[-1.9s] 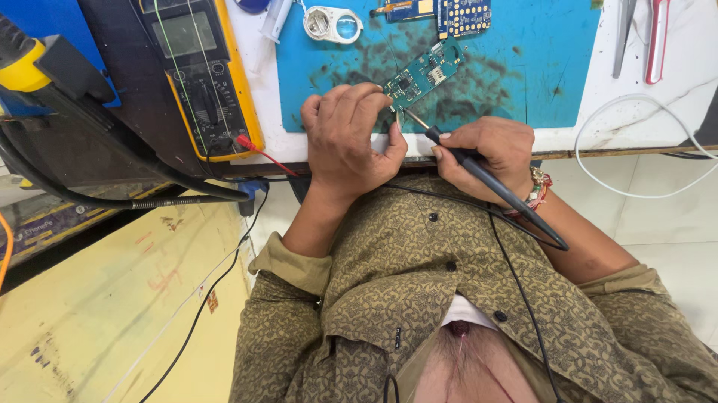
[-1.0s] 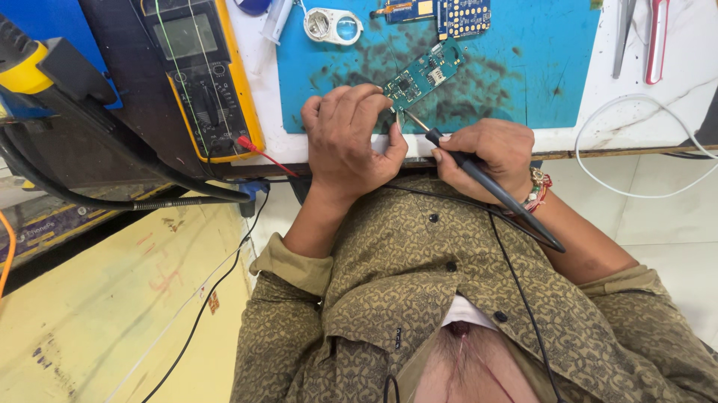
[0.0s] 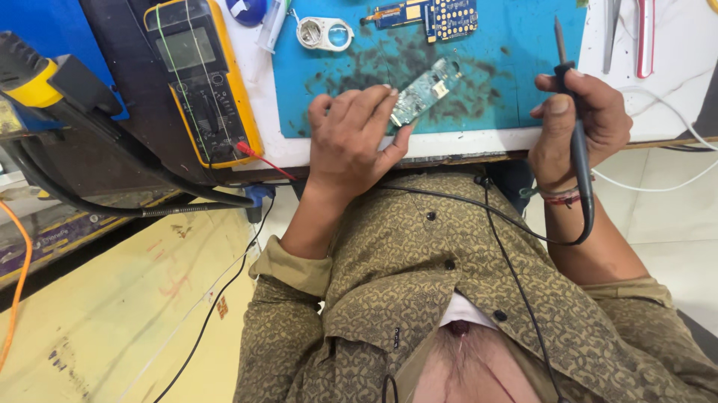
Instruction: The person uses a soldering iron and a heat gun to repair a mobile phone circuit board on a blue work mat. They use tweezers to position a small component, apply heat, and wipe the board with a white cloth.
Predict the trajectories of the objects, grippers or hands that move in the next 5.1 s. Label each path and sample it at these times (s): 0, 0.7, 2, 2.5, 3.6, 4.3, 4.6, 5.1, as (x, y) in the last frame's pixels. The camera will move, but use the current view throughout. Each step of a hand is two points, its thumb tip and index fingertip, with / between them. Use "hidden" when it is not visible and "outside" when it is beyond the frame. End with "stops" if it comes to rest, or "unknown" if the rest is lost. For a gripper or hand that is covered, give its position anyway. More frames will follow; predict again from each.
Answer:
black soldering iron: (577, 132) (562, 138) (477, 169) (490, 170) stops
green circuit board: (423, 93) (454, 70) stops
left hand: (407, 127)/(393, 92) (384, 126)/(391, 106) (414, 149)/(399, 155) (412, 135)/(411, 117) (410, 128)/(417, 102) stops
right hand: (560, 98)/(574, 77) (542, 110)/(557, 94) (441, 147)/(452, 141) (460, 139)/(473, 136) (451, 140)/(469, 137) stops

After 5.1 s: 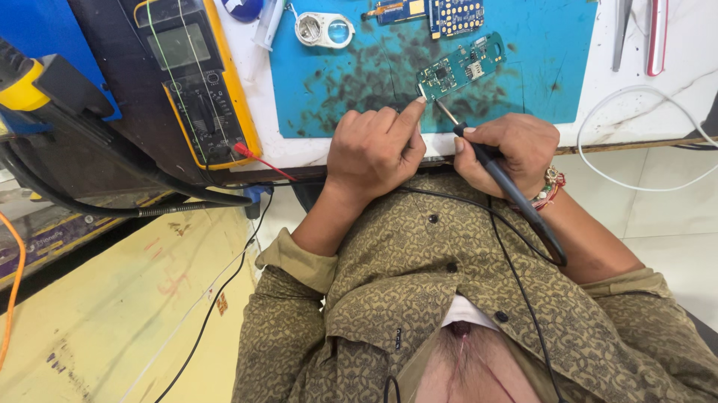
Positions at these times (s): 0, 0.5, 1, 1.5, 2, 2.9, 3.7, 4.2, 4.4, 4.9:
left hand: (415, 126)/(423, 99) (416, 125)/(422, 98) (415, 125)/(423, 98) (415, 125)/(423, 98) (416, 124)/(422, 99) (415, 127)/(424, 99) (414, 127)/(426, 97) (369, 124)/(353, 101) stops
right hand: (459, 137)/(475, 135) (457, 138)/(474, 135) (459, 137)/(474, 135) (459, 138)/(476, 136) (460, 137)/(475, 137) (461, 137)/(476, 137) (463, 137)/(478, 135) (451, 143)/(464, 138) (450, 143)/(460, 139) (446, 144)/(457, 139)

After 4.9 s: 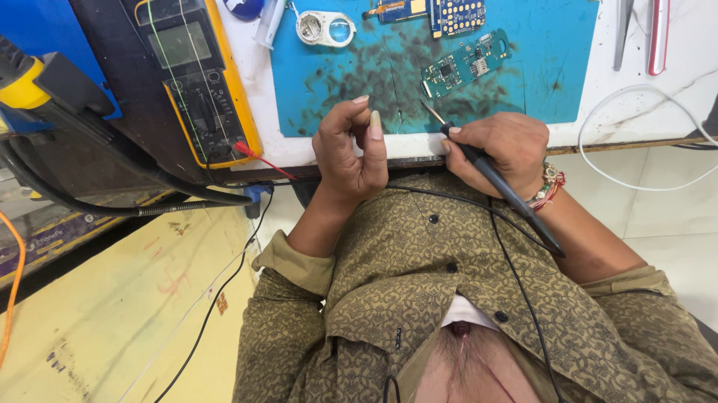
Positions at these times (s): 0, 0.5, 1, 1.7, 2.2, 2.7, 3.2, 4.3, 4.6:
black soldering iron: (484, 167) (500, 164) stops
left hand: (375, 123)/(359, 101) (404, 125)/(408, 99) (420, 125)/(429, 94) stops
right hand: (447, 143)/(457, 138) (467, 134)/(482, 127) (465, 132)/(481, 128) stops

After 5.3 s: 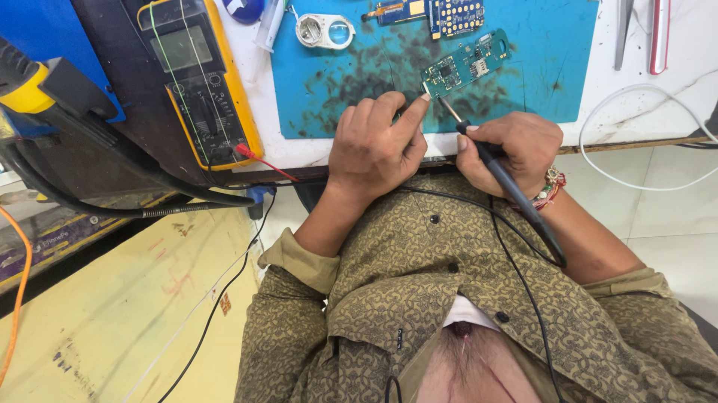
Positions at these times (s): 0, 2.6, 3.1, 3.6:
left hand: (418, 127)/(426, 96) (343, 197)/(335, 187) (365, 186)/(359, 176) (372, 185)/(366, 173)

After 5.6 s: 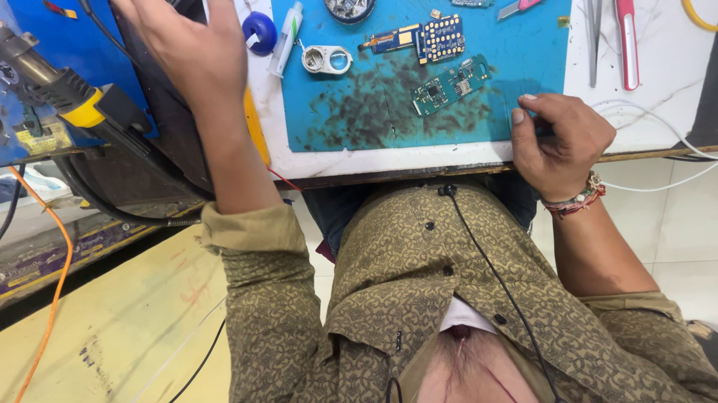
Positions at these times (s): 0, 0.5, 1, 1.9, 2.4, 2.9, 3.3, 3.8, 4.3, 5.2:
metal tweezers: (593, 37) (593, 37) (653, 46) (521, 92) (513, 94) (527, 89) (566, 82) (582, 82) (590, 78) (590, 67)
left hand: outside (424, 117)/(408, 68) (420, 117)/(402, 73) (421, 120)/(412, 77) (421, 119)/(414, 77) (431, 134)/(427, 81) (437, 128)/(434, 93) stops
right hand: (522, 106)/(529, 102) (591, 73)/(595, 52) (648, 51)/(651, 49) (488, 90)/(491, 78) (483, 89)/(485, 75) (497, 88)/(502, 73) (588, 81)/(580, 82) (601, 83)/(598, 87) (611, 83)/(606, 89) (611, 77)/(604, 90)

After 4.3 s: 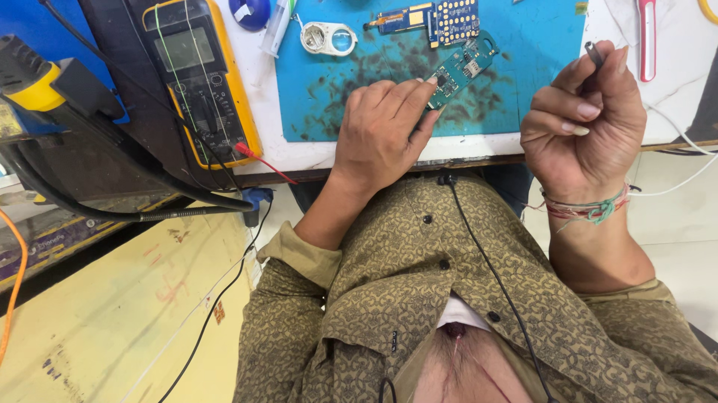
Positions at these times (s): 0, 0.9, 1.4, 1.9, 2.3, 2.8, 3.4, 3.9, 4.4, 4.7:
metal tweezers: (596, 60) (596, 49) (593, 50) (585, 57) (578, 59) (573, 61) (504, 129) (482, 139) stops
left hand: (433, 113)/(431, 79) (435, 115)/(432, 76) (435, 115)/(432, 75) (434, 114)/(431, 74) (435, 113)/(432, 74) (437, 114)/(421, 57) (426, 121)/(429, 67) stops
right hand: (616, 66)/(613, 73) (616, 60)/(610, 74) (614, 61)/(609, 75) (610, 67)/(604, 80) (605, 69)/(599, 79) (601, 70)/(595, 80) (475, 116)/(482, 108) (456, 124)/(465, 116) stops

